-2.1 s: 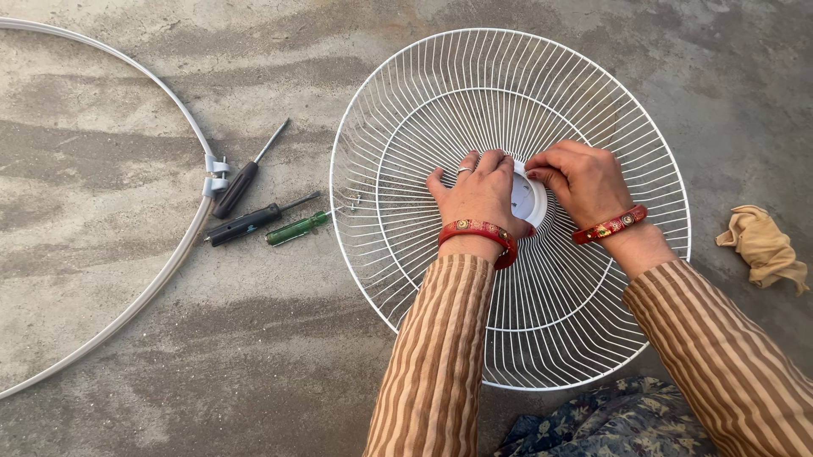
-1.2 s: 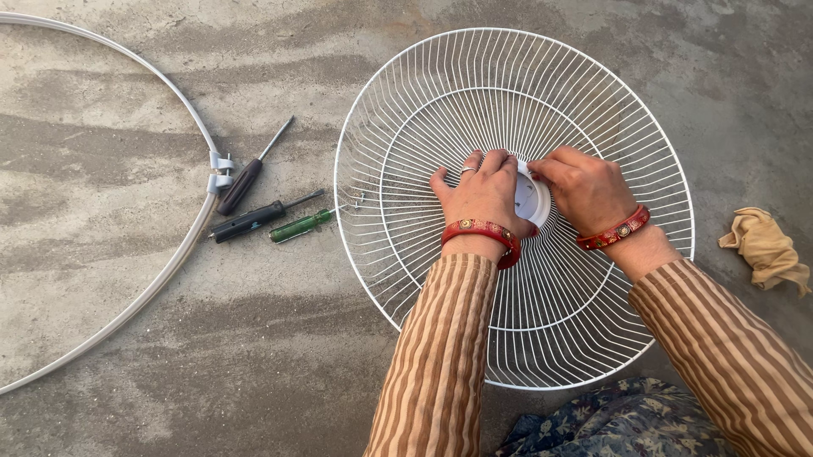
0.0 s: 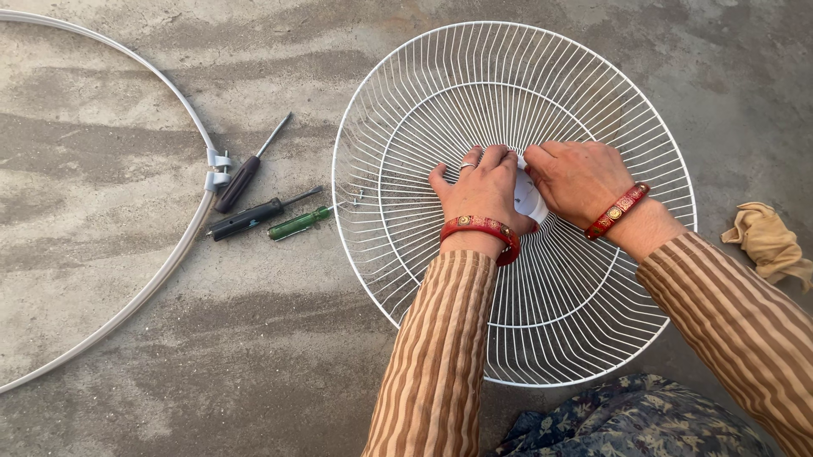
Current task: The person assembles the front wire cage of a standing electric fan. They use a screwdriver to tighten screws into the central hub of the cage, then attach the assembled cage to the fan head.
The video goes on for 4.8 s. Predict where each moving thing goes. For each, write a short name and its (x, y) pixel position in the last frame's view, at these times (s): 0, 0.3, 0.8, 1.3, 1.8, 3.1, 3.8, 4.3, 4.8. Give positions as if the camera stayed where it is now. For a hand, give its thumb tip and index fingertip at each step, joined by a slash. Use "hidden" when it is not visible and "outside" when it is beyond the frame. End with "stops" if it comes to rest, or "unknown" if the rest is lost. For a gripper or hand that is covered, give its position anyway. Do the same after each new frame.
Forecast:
small metal screw: hidden hidden hidden hidden hidden hidden hidden (548, 190) (519, 174)
left hand: (532, 238)/(516, 165) (533, 234)/(515, 163) (532, 236)/(506, 153) (376, 177)/(384, 158) (340, 215)/(355, 203) (351, 197)/(350, 192) (466, 187)/(473, 180) (521, 198)/(522, 190) (468, 170)/(475, 165)
right hand: (523, 167)/(539, 167) (523, 165)/(542, 168) (526, 165)/(552, 171) (446, 175)/(471, 185) (403, 179)/(415, 192) (390, 171)/(392, 172) (481, 156)/(469, 158) (549, 178)/(531, 172) (523, 179)/(524, 167)

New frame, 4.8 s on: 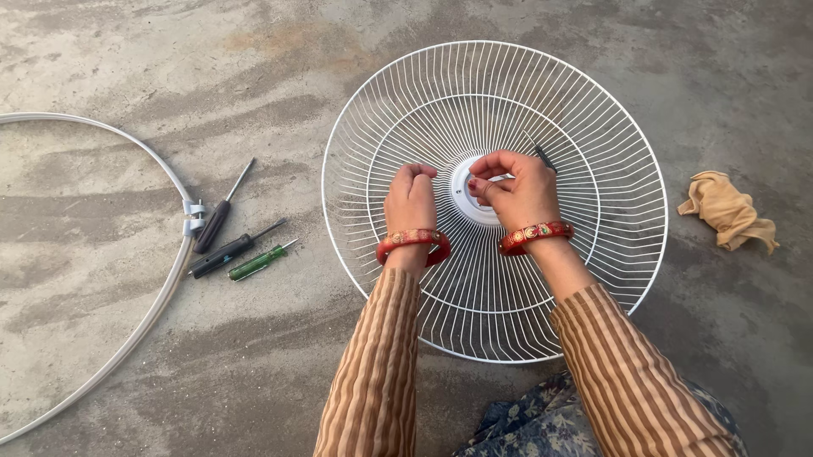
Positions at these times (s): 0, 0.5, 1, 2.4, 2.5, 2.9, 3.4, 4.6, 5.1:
small metal screw: (471, 178) (473, 199) (472, 198) (460, 192) (460, 192) (458, 193) (456, 193) (461, 189) (464, 188)
left hand: (423, 181)/(431, 174) (480, 250)/(444, 163) (479, 252)/(444, 166) (482, 249)/(449, 168) stops
right hand: (476, 182)/(475, 170) (484, 201)/(475, 197) (478, 202)/(473, 197) (469, 184)/(477, 151) (467, 186)/(478, 152) (467, 189)/(472, 155) (466, 197)/(457, 187) (470, 193)/(464, 184) (469, 198)/(466, 183)

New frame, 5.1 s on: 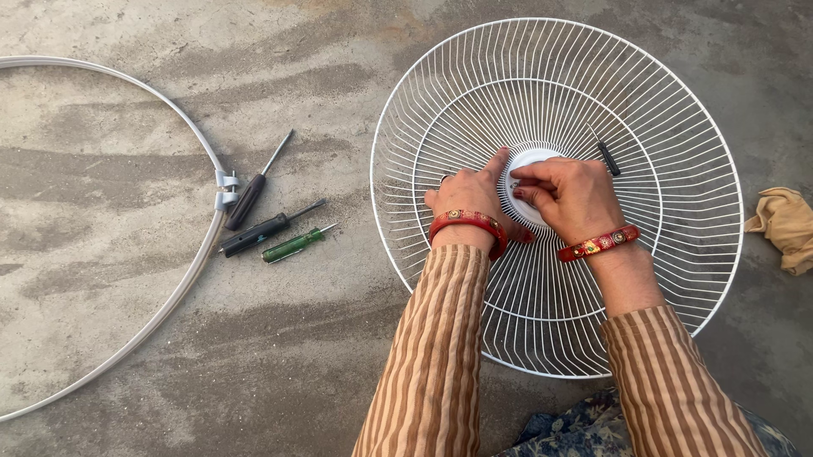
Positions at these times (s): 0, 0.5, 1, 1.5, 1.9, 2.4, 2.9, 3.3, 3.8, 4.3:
small metal screw: (513, 180) (513, 181) (512, 185) (513, 184) (514, 184) (515, 183) (512, 185) (502, 186) (471, 194) (523, 172)
left hand: (530, 246)/(503, 156) (533, 246)/(503, 154) (533, 245)/(505, 154) (510, 223)/(507, 150) (523, 236)/(505, 155) (534, 248)/(503, 153) (535, 246)/(506, 152) (520, 247)/(475, 145) (483, 246)/(452, 168) (485, 248)/(458, 166)
right hand: (517, 191)/(515, 176) (513, 193)/(513, 175) (515, 190)/(515, 179) (515, 181)/(528, 188) (516, 182)/(532, 188) (518, 188)/(522, 178) (515, 188)/(516, 178) (504, 193)/(505, 177) (480, 202)/(477, 198) (523, 173)/(527, 165)

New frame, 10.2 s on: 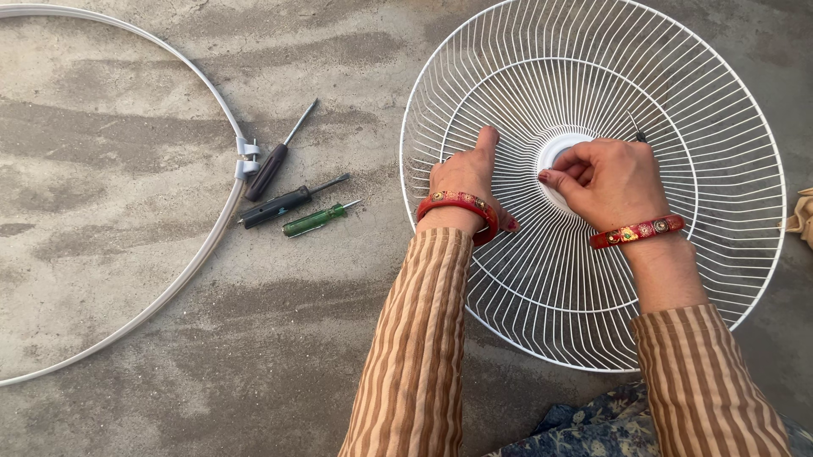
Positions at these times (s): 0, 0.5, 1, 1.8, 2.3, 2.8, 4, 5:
small metal screw: (546, 170) (546, 170) hidden hidden hidden hidden (574, 171) (574, 171)
left hand: (515, 230)/(490, 144) (514, 232)/(490, 148) (511, 231)/(489, 144) (515, 234)/(489, 150) (515, 234)/(489, 147) (513, 233)/(490, 149) (570, 198)/(557, 186) (607, 169)/(594, 184)
right hand: (548, 180)/(560, 174) (547, 183)/(557, 168) (546, 169)/(556, 173) (545, 168)/(553, 191) (546, 163)/(559, 173) (545, 168)/(555, 189) (613, 217)/(607, 190) (613, 182)/(610, 178)

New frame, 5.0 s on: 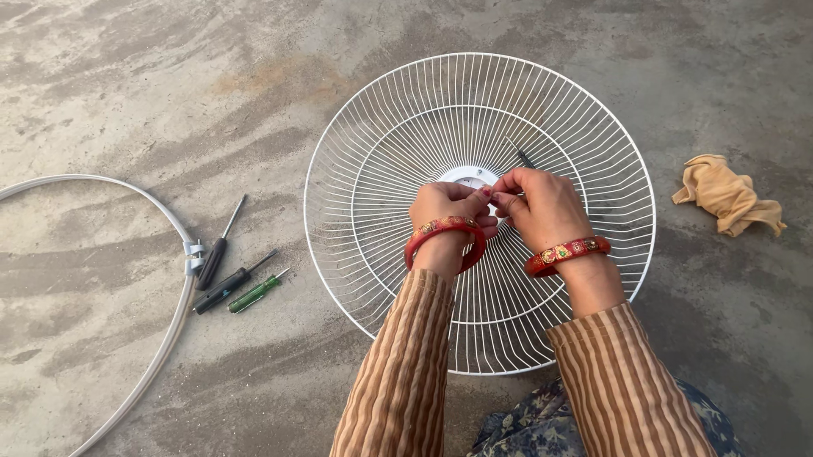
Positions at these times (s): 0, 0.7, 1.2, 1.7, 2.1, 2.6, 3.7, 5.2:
small metal screw: (490, 194) (521, 170) (511, 167) (505, 171) (499, 185) (498, 187) (514, 195) (500, 212)
left hand: (486, 187)/(484, 202) (488, 264)/(443, 176) (502, 252)/(436, 185) stops
right hand: (498, 196)/(498, 192) (517, 173)/(519, 170) (513, 163)/(514, 160) (508, 170)/(508, 173) (498, 185)/(502, 184) (500, 187)/(503, 185) (517, 194)/(509, 189) (502, 213)/(501, 205)

